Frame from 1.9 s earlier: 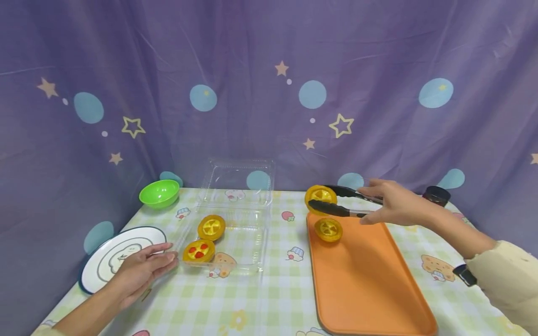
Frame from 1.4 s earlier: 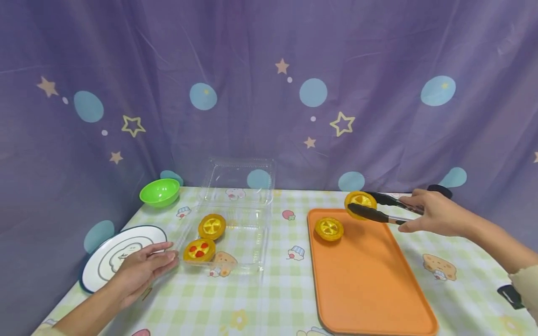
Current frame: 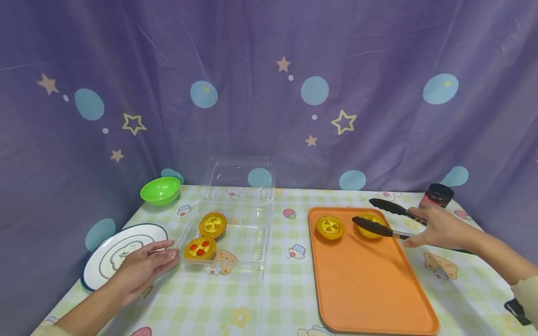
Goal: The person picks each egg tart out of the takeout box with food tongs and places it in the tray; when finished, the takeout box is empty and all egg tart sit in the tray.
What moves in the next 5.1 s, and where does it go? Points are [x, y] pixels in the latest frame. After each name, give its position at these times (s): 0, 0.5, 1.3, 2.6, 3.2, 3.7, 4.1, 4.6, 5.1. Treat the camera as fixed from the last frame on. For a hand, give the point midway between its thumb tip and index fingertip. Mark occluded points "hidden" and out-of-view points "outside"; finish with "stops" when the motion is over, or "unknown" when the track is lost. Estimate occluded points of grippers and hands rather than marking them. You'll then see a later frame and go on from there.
black-tipped metal food tongs: [405, 225] [391, 214] [340, 210] [263, 215] [249, 219] [240, 225] [240, 226] [238, 226] [240, 222]
right hand: [399, 227] [384, 217] [336, 211] [258, 217] [244, 221] [241, 231] [236, 229] [238, 236] [238, 227]

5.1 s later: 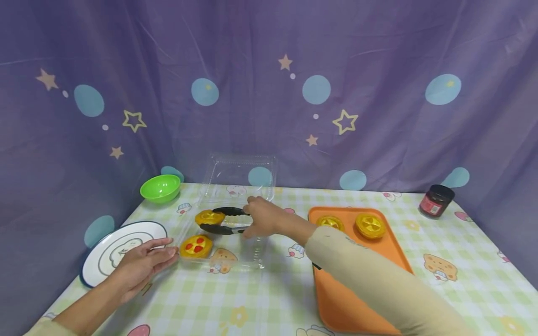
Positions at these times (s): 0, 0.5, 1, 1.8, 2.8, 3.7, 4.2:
black-tipped metal food tongs: [240, 221] [249, 218] [268, 216] [310, 224] [365, 258] [384, 272] [384, 267]
yellow egg tart: [209, 218] [212, 214] [229, 212] [268, 215] [322, 245] [339, 261] [341, 266]
right hand: [238, 226] [244, 222] [262, 219] [306, 226] [362, 260] [380, 277] [381, 268]

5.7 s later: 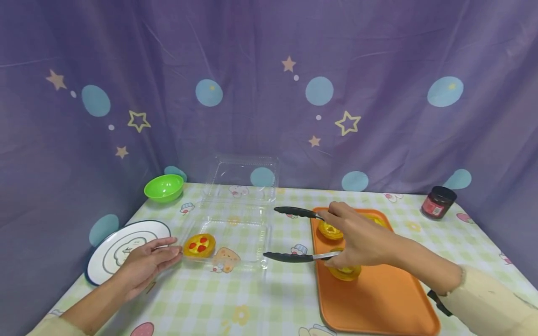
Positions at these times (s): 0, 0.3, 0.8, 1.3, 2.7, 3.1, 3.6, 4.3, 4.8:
black-tipped metal food tongs: [320, 236] [306, 230] [278, 227] [262, 224] [242, 236] [240, 240] [243, 239] [260, 222] [274, 223]
egg tart with red topping: [199, 246] [199, 246] [199, 246] [199, 246] [199, 246] [199, 246] [201, 244] [217, 224] [229, 225]
right hand: [314, 240] [300, 233] [273, 230] [258, 226] [236, 238] [235, 242] [237, 240] [256, 224] [269, 225]

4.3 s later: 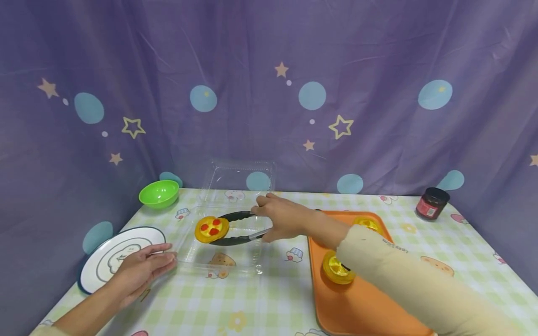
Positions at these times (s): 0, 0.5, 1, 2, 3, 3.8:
black-tipped metal food tongs: [255, 226] [269, 227] [286, 229] [343, 236] [395, 244] [431, 266]
egg tart with red topping: [212, 229] [223, 230] [238, 232] [294, 228] [343, 229] [377, 249]
right hand: [251, 228] [264, 229] [282, 231] [334, 238] [391, 249] [428, 270]

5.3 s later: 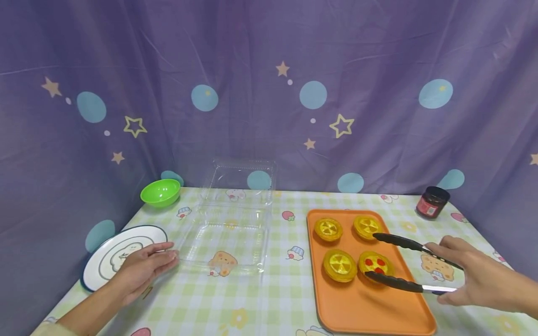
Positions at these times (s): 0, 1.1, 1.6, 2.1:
black-tipped metal food tongs: [429, 270] [443, 242] [457, 253] [449, 263]
right hand: [425, 274] [439, 244] [453, 248] [447, 261]

